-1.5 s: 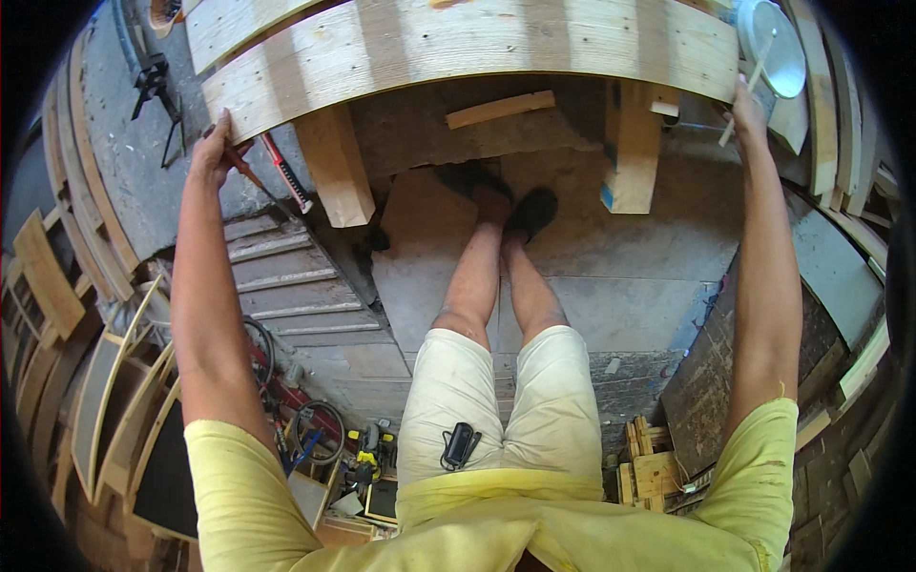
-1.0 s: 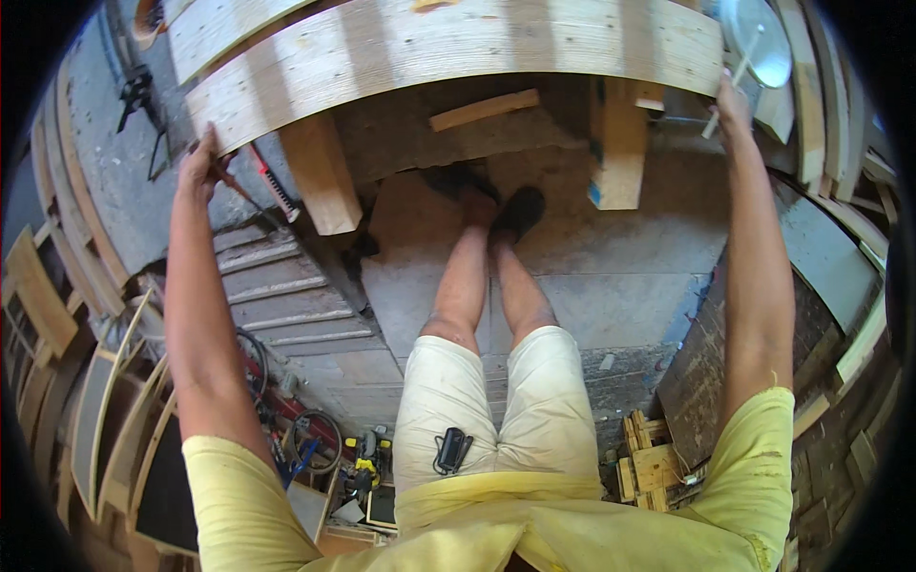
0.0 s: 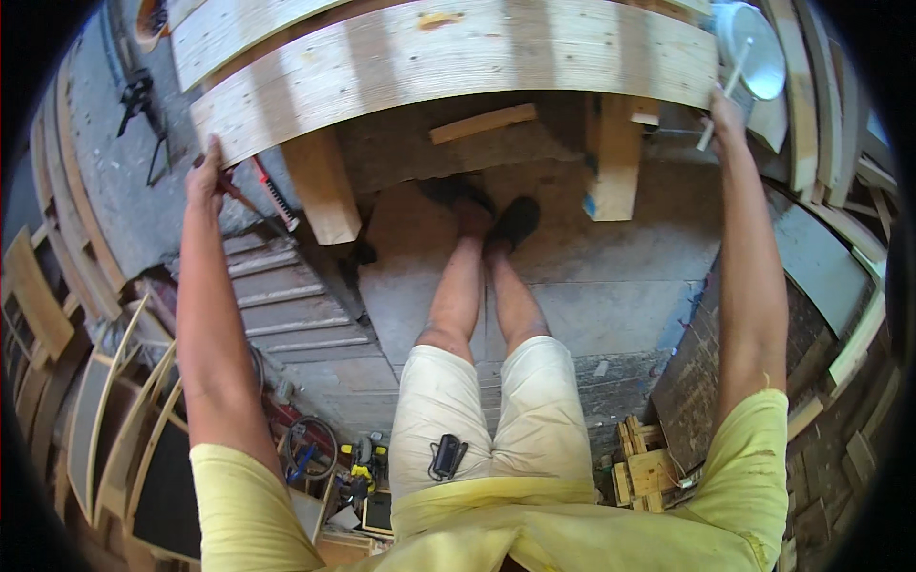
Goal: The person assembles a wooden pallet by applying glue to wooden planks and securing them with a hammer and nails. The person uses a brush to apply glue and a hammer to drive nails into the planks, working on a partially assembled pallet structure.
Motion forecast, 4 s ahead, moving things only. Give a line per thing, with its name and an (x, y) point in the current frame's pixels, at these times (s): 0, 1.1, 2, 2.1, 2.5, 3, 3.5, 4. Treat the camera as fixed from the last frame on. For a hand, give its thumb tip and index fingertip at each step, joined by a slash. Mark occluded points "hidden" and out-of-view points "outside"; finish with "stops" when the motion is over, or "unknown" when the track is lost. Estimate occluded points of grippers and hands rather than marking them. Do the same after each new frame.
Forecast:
wooden plank with dark stripes and an orange knot: (465, 50) (470, 47) (540, 51) stops
flat wooden glue stick: (726, 93) (721, 84) (663, 275) (645, 304) (678, 281) (767, 192) (681, 157) (677, 146)
red-handled screwdriver: (235, 193) (229, 194) (255, 290) (244, 269) (158, 204) (188, 183) (188, 183) hidden
left hand: (217, 135)/(221, 150) (215, 136)/(223, 149) (266, 295)/(246, 301) (257, 280)/(238, 286) (210, 206)/(200, 196) (270, 165)/(258, 125) (406, 21)/outside (392, 16)/outside
right hand: (713, 81)/(707, 89) (707, 88)/(703, 90) (650, 283)/(646, 269) (632, 309)/(627, 297) (665, 286)/(659, 274) (756, 186)/(752, 169) (670, 174)/(647, 161) (674, 168)/(659, 161)

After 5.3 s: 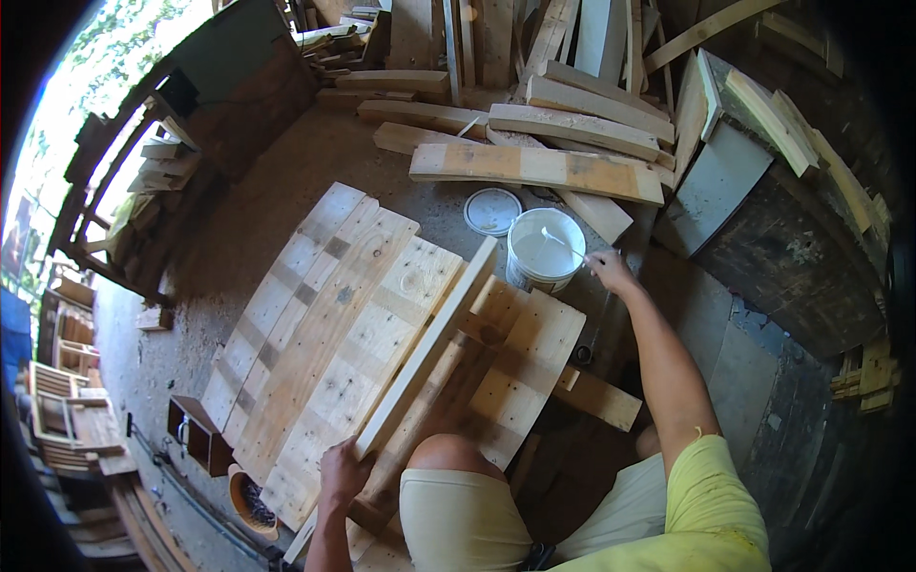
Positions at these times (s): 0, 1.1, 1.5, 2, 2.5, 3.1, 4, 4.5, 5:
pale wooden plank: (422, 357) (427, 367) (429, 367) (421, 382) (410, 398) (401, 412) (425, 409) (413, 383) (421, 364)
flat wooden glue stick: (572, 250) (537, 271) (537, 255) (487, 337) (455, 382) (468, 360) (522, 374) (487, 324) (486, 319)
left hand: (374, 455)/(361, 443) (382, 454)/(370, 445) (381, 453)/(369, 444) (382, 452)/(370, 442) (386, 452)/(372, 439) (385, 451)/(373, 443) (335, 537)/(322, 531) (360, 503)/(344, 498) (369, 477)/(352, 470)
right hand: (584, 259)/(586, 266) (538, 273)/(534, 261) (544, 259)/(542, 254) (504, 346)/(493, 331) (482, 382)/(471, 372) (479, 383)/(468, 367) (528, 380)/(521, 367) (497, 335)/(489, 318) (506, 330)/(494, 316)

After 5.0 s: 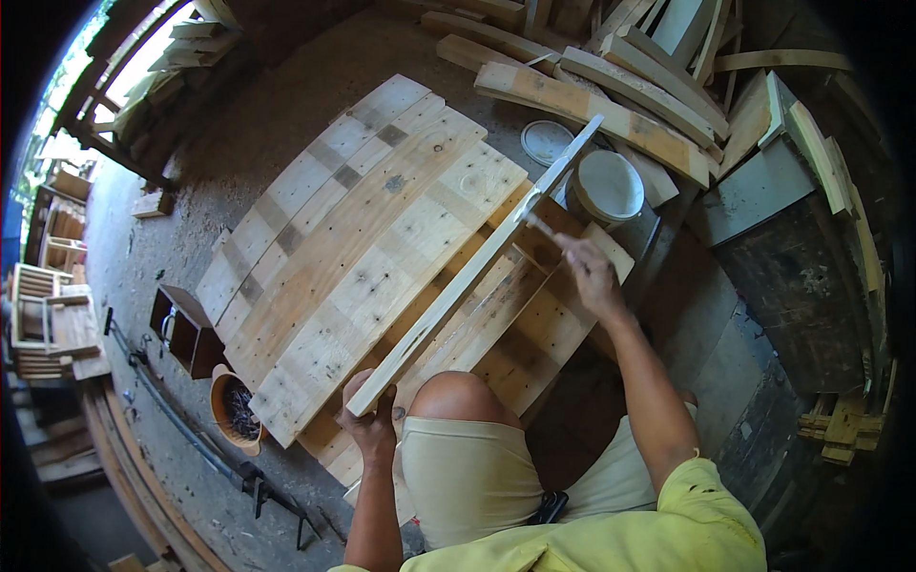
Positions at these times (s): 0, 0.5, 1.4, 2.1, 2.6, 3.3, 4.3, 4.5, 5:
pale wooden plank: (479, 267) (483, 261) (492, 245) (494, 243) (490, 251) (499, 239) (515, 220) stops
flat wooden glue stick: (552, 236) (537, 234) (506, 272) (476, 319) (462, 337) (492, 266) (584, 163) (588, 169) (563, 159)
left hand: (391, 389)/(373, 378) (400, 372)/(383, 359) (427, 344)/(413, 331) (430, 343)/(418, 331) (432, 343)/(419, 328) (430, 345)/(417, 330) (425, 349)/(410, 333) stops
right hand: (571, 252)/(561, 235) (553, 256)/(543, 243) (522, 305)/(516, 279) (514, 333)/(500, 319) (505, 347)/(490, 331) (533, 288)/(520, 274) (603, 169)/(593, 164) (601, 168)/(596, 160) (575, 141)/(572, 135)

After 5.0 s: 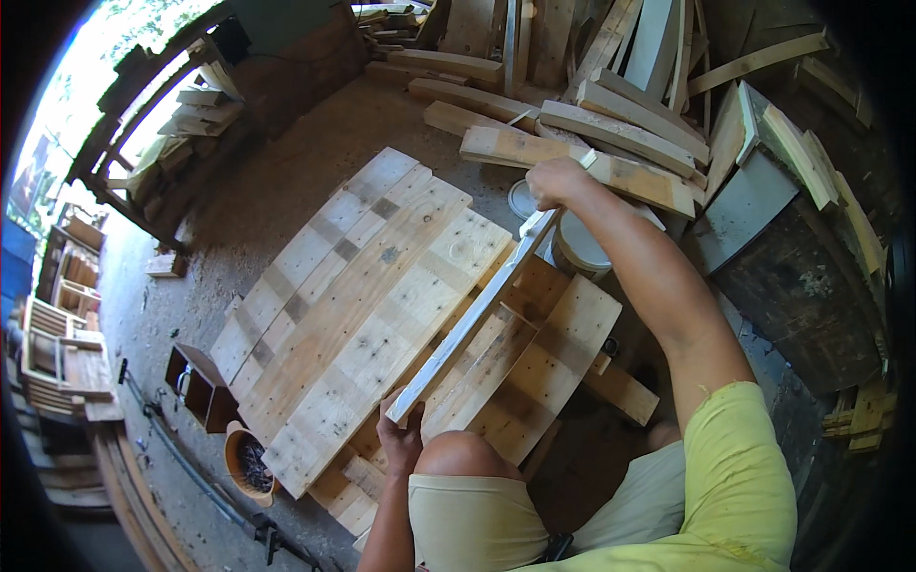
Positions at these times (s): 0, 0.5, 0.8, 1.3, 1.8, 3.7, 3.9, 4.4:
pale wooden plank: (501, 280) (500, 282) (498, 284) (475, 300) (430, 388) (446, 403) stops
flat wooden glue stick: (541, 217) (566, 236) (544, 287) (615, 319) (588, 211) (593, 246) stops
left hand: (420, 405)/(408, 392) (422, 407)/(409, 394) (422, 407)/(410, 393) (389, 418)/(377, 401) (311, 514)/(303, 499) (358, 538)/(358, 534) stops
right hand: (551, 198)/(548, 193) (581, 245)/(574, 236) (564, 295)/(554, 281) (598, 343)/(599, 333) (577, 233)/(581, 230) (585, 249)/(593, 245) stops

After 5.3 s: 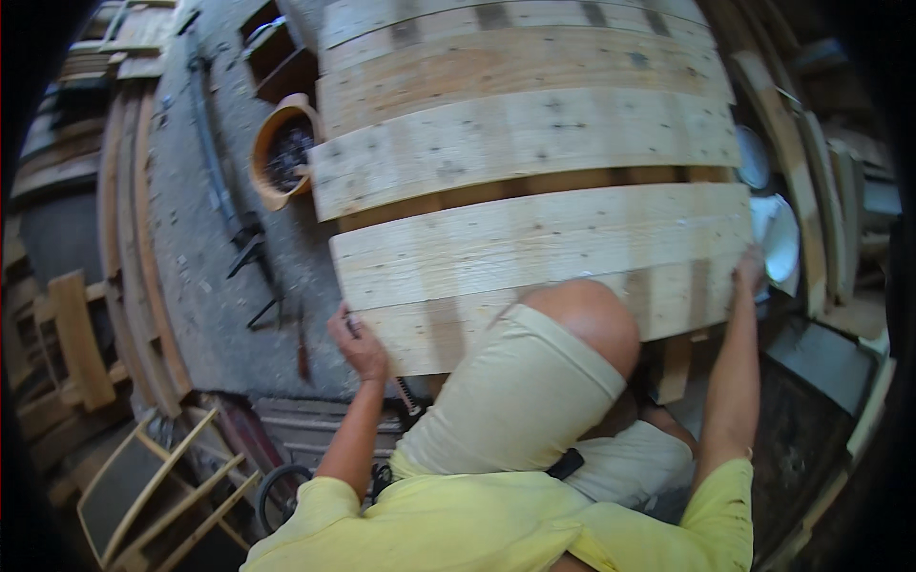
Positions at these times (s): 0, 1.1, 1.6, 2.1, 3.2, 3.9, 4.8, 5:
pale wooden plank: (551, 237) (560, 239) (572, 221) stops
wide wooden plank with dark nail stains: (530, 133) (530, 133) (530, 133) (571, 115) (547, 115) (549, 103) stops
flat wooden glue stick: (756, 246) (754, 239) (734, 313) (703, 337) (689, 305) (676, 302) (685, 272) (715, 202)
left hand: (353, 318)/(346, 305) (355, 318)/(341, 303) (523, 187)/(537, 138) (506, 121)/(521, 88) (546, 109)/(533, 89) (559, 97)/(558, 85) (561, 100)/(560, 87) (566, 112)/(565, 100)
right hand: (751, 242)/(752, 245) (746, 241)/(749, 248) (725, 305)/(722, 298) (697, 328)/(692, 322) (673, 309)/(674, 304) (660, 313)/(661, 308) (677, 292)/(677, 288) (719, 235)/(710, 235)

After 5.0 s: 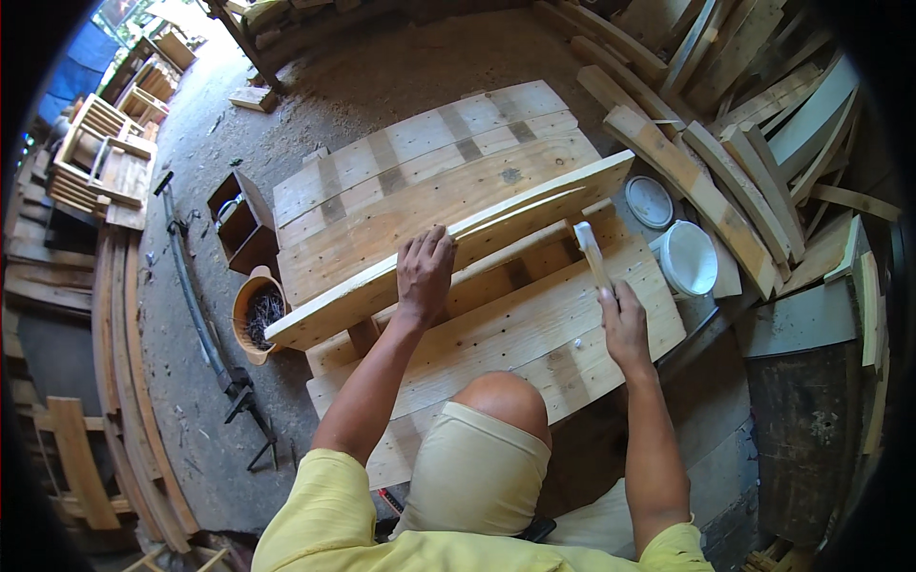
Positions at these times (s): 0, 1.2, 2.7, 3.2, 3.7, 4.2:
flat wooden glue stick: (595, 265) (553, 245) (531, 250) (526, 233) (541, 228) (599, 221)
left hand: (453, 247)/(449, 238) (462, 258)/(458, 256) stops
right hand: (607, 289)/(604, 292) (569, 262)/(563, 245) (560, 255)/(551, 246) (549, 230)/(545, 228) (563, 227)/(557, 224) (608, 220)/(600, 217)

